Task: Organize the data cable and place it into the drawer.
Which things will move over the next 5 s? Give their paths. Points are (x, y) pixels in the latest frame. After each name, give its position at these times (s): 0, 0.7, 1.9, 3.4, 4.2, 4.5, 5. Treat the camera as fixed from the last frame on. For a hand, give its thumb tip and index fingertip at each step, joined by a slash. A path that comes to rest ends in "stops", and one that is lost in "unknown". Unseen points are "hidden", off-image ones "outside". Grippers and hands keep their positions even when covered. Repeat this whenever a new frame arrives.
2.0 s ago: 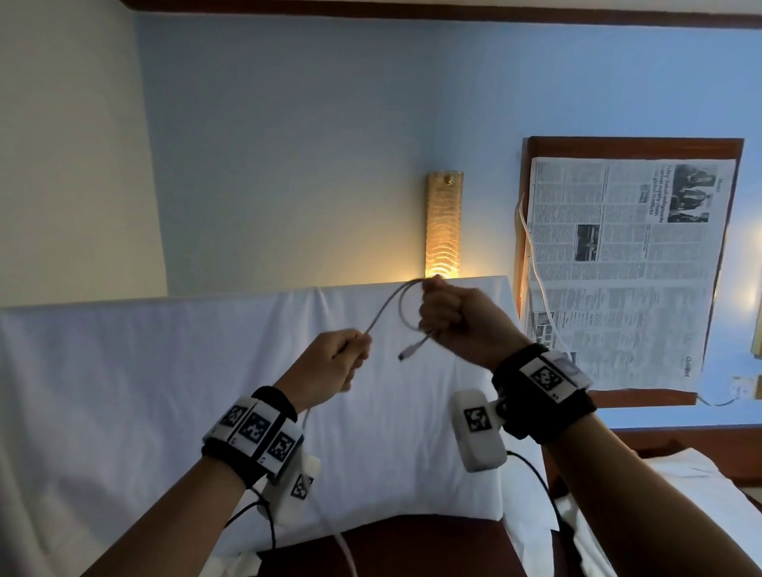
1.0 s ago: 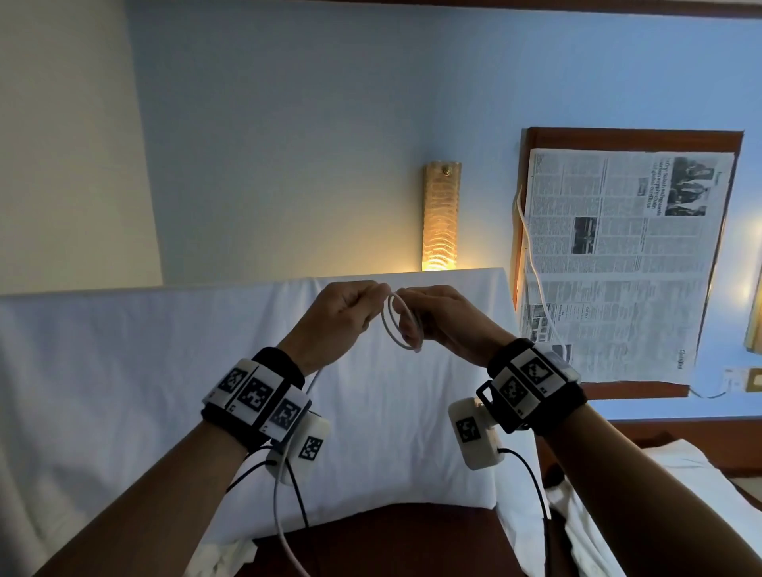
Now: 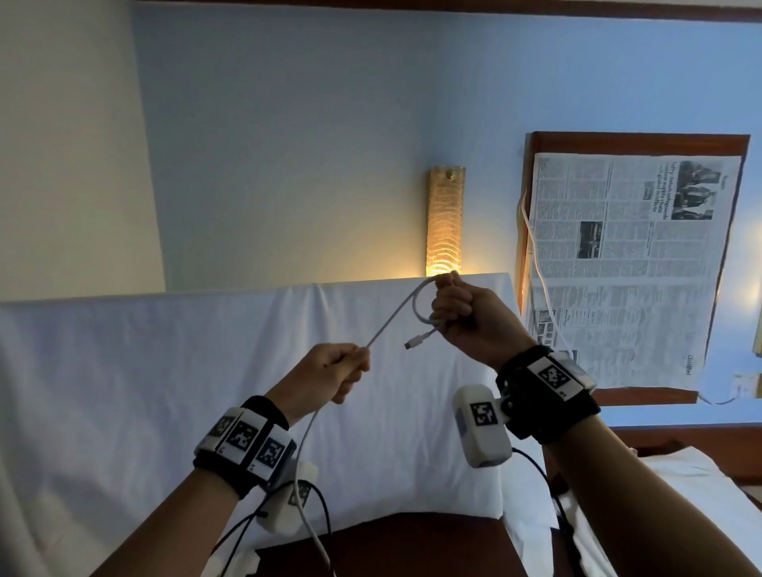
white USB data cable: (417, 300) (410, 328) (382, 343) (396, 336) (388, 345) (392, 331) (437, 294)
left hand: (367, 348)/(361, 373) (414, 334)/(385, 367) (376, 300)/(381, 322) (388, 307)/(374, 335) (379, 314)/(364, 339) (379, 315)/(373, 335) (381, 348)/(372, 372)
right hand: (445, 275)/(448, 281) (414, 293)/(408, 318) (400, 305)/(393, 327) (401, 304)/(391, 336) (405, 308)/(401, 327) (416, 293)/(414, 308) (468, 272)/(466, 276)

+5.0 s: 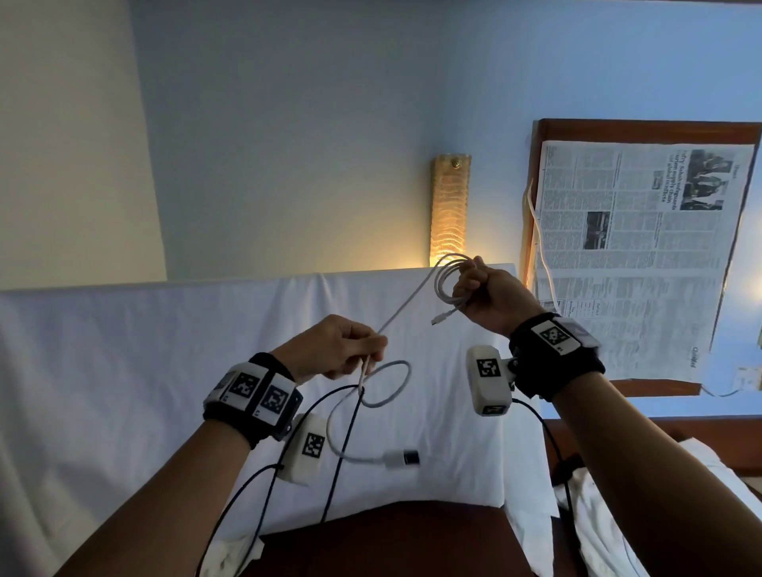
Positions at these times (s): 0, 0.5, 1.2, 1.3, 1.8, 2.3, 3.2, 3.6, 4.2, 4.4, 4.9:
white USB data cable: (443, 283) (426, 307) (415, 318) (415, 316) (420, 313) (408, 319) (417, 321) (420, 310) (409, 332) (395, 338) (389, 344)
left hand: (386, 337)/(377, 361) (341, 326)/(344, 333) (399, 307)/(418, 345) (401, 307)/(434, 353) (350, 324)/(345, 340) (409, 415)/(380, 423) (322, 325)/(338, 337) (368, 390)/(370, 408) (392, 297)/(393, 318) (394, 298)/(398, 302) (388, 293)/(401, 326)
right hand: (474, 261)/(472, 265) (452, 277)/(445, 290) (431, 285)/(426, 301) (435, 281)/(429, 297) (443, 276)/(443, 290) (419, 282)/(411, 309) (443, 286)/(438, 301) (440, 277)/(432, 293) (410, 303)/(404, 337) (410, 302)/(402, 327) (405, 301)/(399, 322)

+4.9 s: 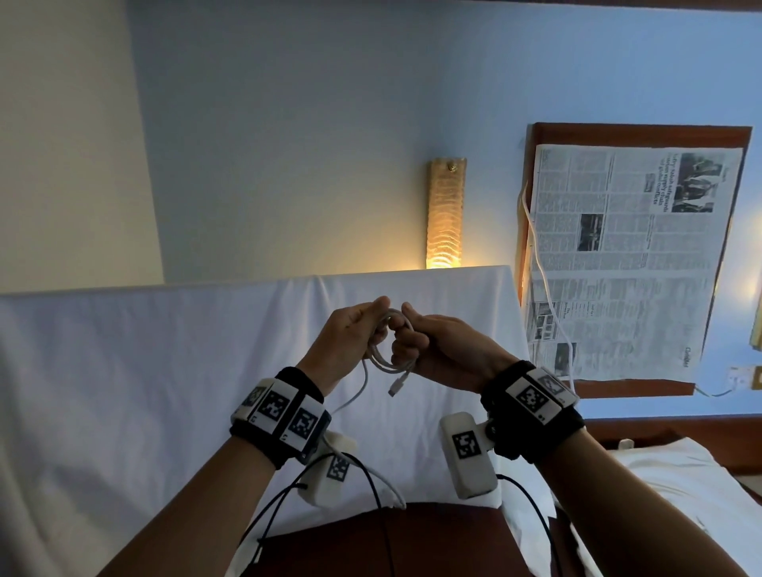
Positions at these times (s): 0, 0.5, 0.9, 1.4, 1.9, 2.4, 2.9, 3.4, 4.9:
white USB data cable: (386, 345) (438, 295) (418, 316) (409, 346) (397, 345) (410, 343) (390, 305) (383, 306) (395, 358)
left hand: (385, 295)/(398, 328) (348, 360)/(354, 377) (393, 421)/(380, 435) (413, 333)/(386, 365) (356, 371)/(352, 351) (430, 405)/(435, 391) (357, 351)/(326, 389) (318, 359)/(319, 364) (356, 312)/(357, 336)
right hand: (402, 303)/(395, 323) (462, 266)/(465, 269) (430, 279)/(417, 303) (399, 321)/(397, 352) (438, 308)/(440, 328) (431, 306)/(429, 325) (460, 273)/(454, 290) (459, 283)/(451, 300) (408, 321)/(405, 345)

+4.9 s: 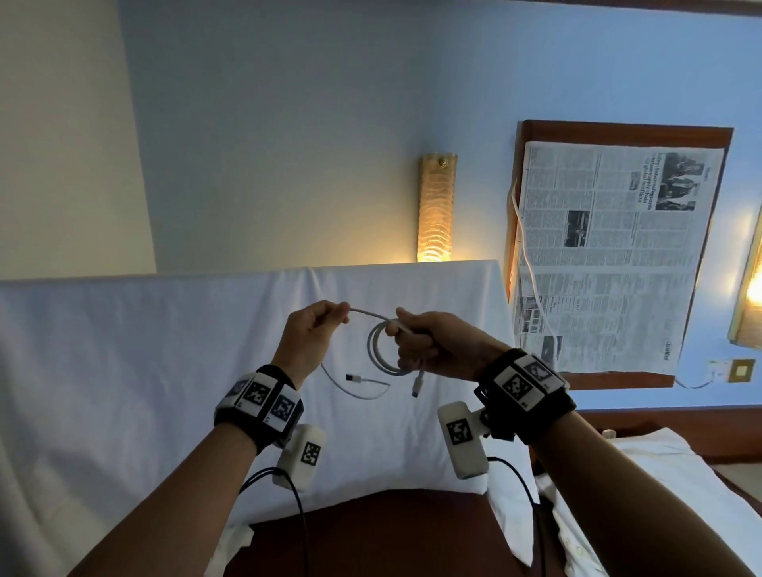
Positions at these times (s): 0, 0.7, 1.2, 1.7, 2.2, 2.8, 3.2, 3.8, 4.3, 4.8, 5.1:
white USB data cable: (382, 346) (399, 343) (380, 343) (381, 338) (371, 333) (370, 332) (377, 330) (374, 327) (379, 320) (416, 305) (417, 296)
left hand: (346, 302)/(346, 325) (428, 418)/(391, 428) (390, 313)/(383, 293) (380, 289)/(381, 323) (363, 293)/(353, 329) (363, 299)/(363, 329) (366, 291)/(371, 325) (362, 288)/(362, 318) (366, 293)/(373, 320) (354, 403)/(347, 407) (341, 353)/(348, 360)
right hand: (396, 311)/(391, 333) (390, 307)/(381, 333) (390, 301)/(387, 332) (384, 288)/(380, 318) (395, 325)/(389, 333) (377, 320)/(382, 322) (384, 320)/(402, 314) (395, 318)/(382, 342) (402, 302)/(393, 316) (446, 285)/(436, 297) (445, 281)/(437, 293)

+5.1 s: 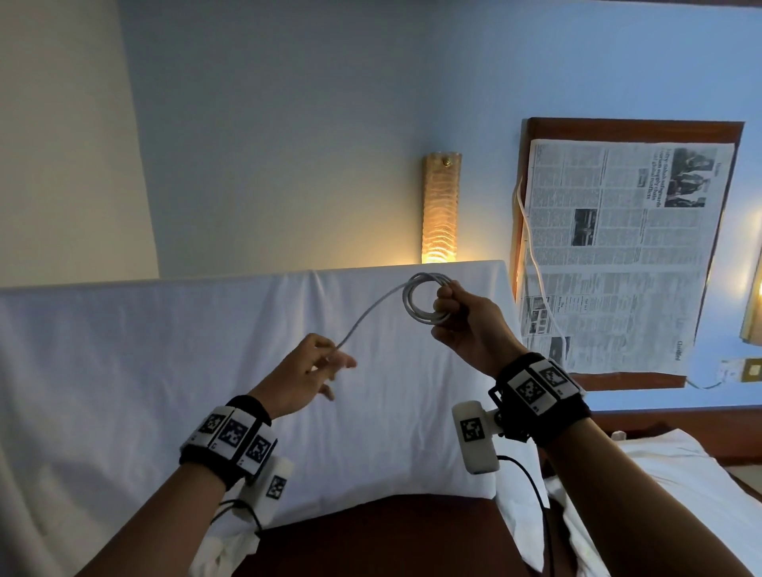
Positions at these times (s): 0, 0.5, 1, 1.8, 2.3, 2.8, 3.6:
white USB data cable: (424, 299) (394, 305) (385, 317) (427, 306) (397, 331) (391, 326) (422, 330)
left hand: (346, 358)/(354, 365) (380, 303)/(385, 306) (388, 301)/(392, 316) (423, 398)/(420, 425) (369, 282)/(377, 281) (374, 311)/(382, 319) (350, 345)/(350, 350)
right hand: (452, 283)/(444, 295) (420, 294)/(417, 303) (410, 298)/(400, 314) (444, 282)/(436, 298) (411, 304)/(408, 325) (402, 293)/(399, 318) (439, 313)/(428, 322)

